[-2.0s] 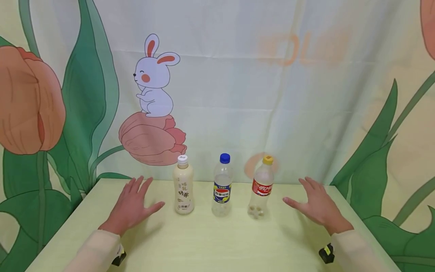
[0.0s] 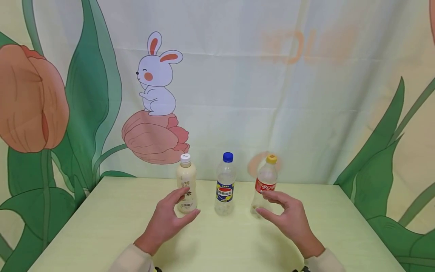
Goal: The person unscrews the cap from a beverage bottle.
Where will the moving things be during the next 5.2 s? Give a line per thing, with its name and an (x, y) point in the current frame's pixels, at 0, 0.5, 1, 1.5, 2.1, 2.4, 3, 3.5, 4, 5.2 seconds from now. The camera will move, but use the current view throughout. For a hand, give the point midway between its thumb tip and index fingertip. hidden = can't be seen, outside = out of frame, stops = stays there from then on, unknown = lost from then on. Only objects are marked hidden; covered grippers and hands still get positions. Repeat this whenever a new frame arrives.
clear Pepsi bottle with blue label: (225, 188) (225, 188) (225, 188) (225, 188) (225, 188) (225, 188) (225, 188) (225, 187) (225, 187) (226, 199)
left hand: (193, 192) (203, 190) (210, 185) (214, 179) (220, 177) (222, 177) (222, 178) (222, 178) (222, 178) (225, 188)
right hand: (250, 194) (241, 185) (232, 174) (227, 163) (224, 156) (223, 154) (221, 153) (218, 153) (218, 152) (219, 162)

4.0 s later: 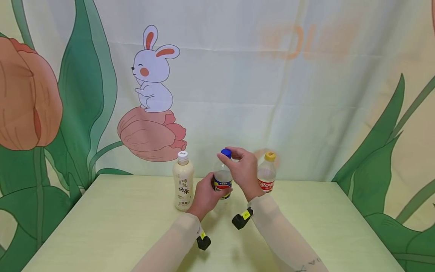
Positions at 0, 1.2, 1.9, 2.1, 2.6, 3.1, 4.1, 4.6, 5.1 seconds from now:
clear Pepsi bottle with blue label: (223, 185) (224, 197) (224, 205) (224, 206) stops
blue bottle cap: (226, 153) (229, 162) (229, 170) (230, 171) (230, 170) (230, 171) (230, 177) stops
left hand: (220, 175) (223, 186) (224, 195) stops
right hand: (216, 150) (217, 160) (218, 168) (219, 168) (219, 169) (219, 170) (218, 174) (221, 170) (220, 171)

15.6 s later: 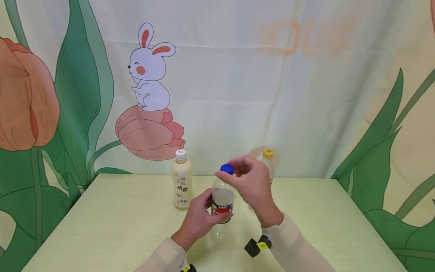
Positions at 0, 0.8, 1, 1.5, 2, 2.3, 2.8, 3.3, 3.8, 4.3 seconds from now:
clear Pepsi bottle with blue label: (222, 205) (221, 205) (221, 205) (221, 205) (221, 205) (219, 203) (217, 196) (219, 185) stops
blue bottle cap: (226, 169) (225, 169) (225, 169) (226, 170) (226, 168) (227, 168) (224, 179) (219, 198) (219, 212) (218, 217)
left hand: (223, 194) (222, 194) (222, 194) (221, 194) (221, 194) (220, 193) (218, 186) (215, 177) (219, 176) (219, 174)
right hand: (217, 166) (215, 165) (215, 165) (217, 167) (216, 165) (218, 164) (216, 174) (212, 192) (211, 204) (211, 208)

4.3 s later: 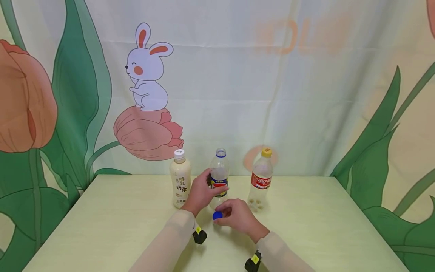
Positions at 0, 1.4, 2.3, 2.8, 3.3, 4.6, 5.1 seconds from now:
left hand: (218, 174) (219, 173) (216, 177) (213, 184) (217, 186) (245, 181) (251, 174)
right hand: (211, 207) (210, 212) (212, 207) (216, 202) (227, 193) (262, 151) (255, 150)

